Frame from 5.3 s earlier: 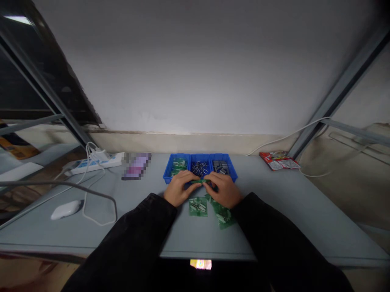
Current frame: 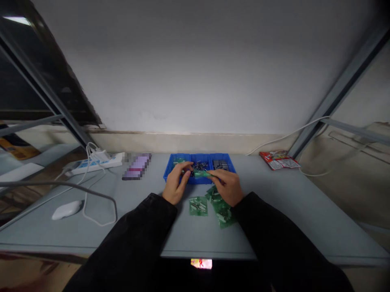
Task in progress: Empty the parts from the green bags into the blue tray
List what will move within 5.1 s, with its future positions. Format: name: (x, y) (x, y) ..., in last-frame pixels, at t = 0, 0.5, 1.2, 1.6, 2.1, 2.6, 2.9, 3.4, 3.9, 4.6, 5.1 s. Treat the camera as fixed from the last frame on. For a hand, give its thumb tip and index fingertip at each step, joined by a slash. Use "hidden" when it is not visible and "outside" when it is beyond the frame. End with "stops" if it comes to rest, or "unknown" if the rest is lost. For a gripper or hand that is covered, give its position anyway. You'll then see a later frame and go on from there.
small green plastic bag: (200, 174) (200, 179) (190, 168) (178, 159) (180, 163) stops
small green plastic bag: (199, 206) (199, 206) (199, 206) (199, 206) (199, 206) (198, 199) (205, 176) (204, 176) (202, 177) stops
left hand: (191, 172)/(193, 164) (200, 181)/(197, 183) (186, 167)/(185, 166) (175, 156)/(172, 158) (178, 157)/(175, 158) (180, 154)/(179, 153) (200, 175)/(199, 172) (199, 176)/(201, 176) (201, 180)/(201, 179) (203, 181)/(199, 181) (203, 181)/(195, 182)
right hand: (210, 176)/(205, 174) (206, 178)/(204, 179) (212, 171)/(213, 177) (212, 171)/(213, 178) (195, 216)/(196, 196) (196, 202)/(195, 197) (207, 177)/(207, 176) (206, 178)/(206, 176) (204, 180)/(205, 180) stops

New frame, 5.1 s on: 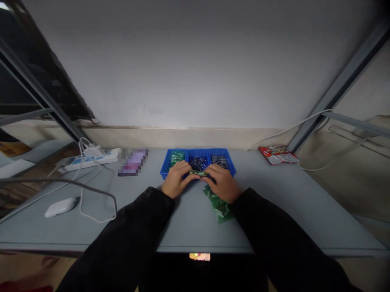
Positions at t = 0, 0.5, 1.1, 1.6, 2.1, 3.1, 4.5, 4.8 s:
left hand: (200, 177)/(192, 177) (200, 176)/(193, 178) (199, 175)/(196, 179) stops

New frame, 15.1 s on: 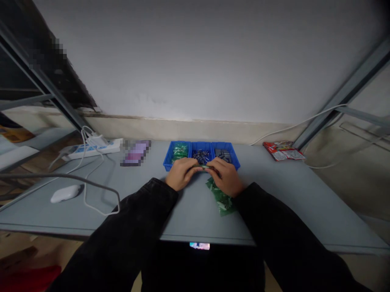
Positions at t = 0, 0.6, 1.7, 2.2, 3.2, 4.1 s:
left hand: (203, 168)/(199, 171) (203, 168)/(201, 169) (205, 170)/(203, 166) (205, 170)/(204, 165) (205, 170)/(204, 164) (202, 165)/(200, 153)
right hand: (207, 169)/(205, 169) (206, 169)/(204, 168) (207, 168)/(206, 169) (207, 168)/(206, 170) (207, 168)/(206, 170) (214, 167)/(202, 161)

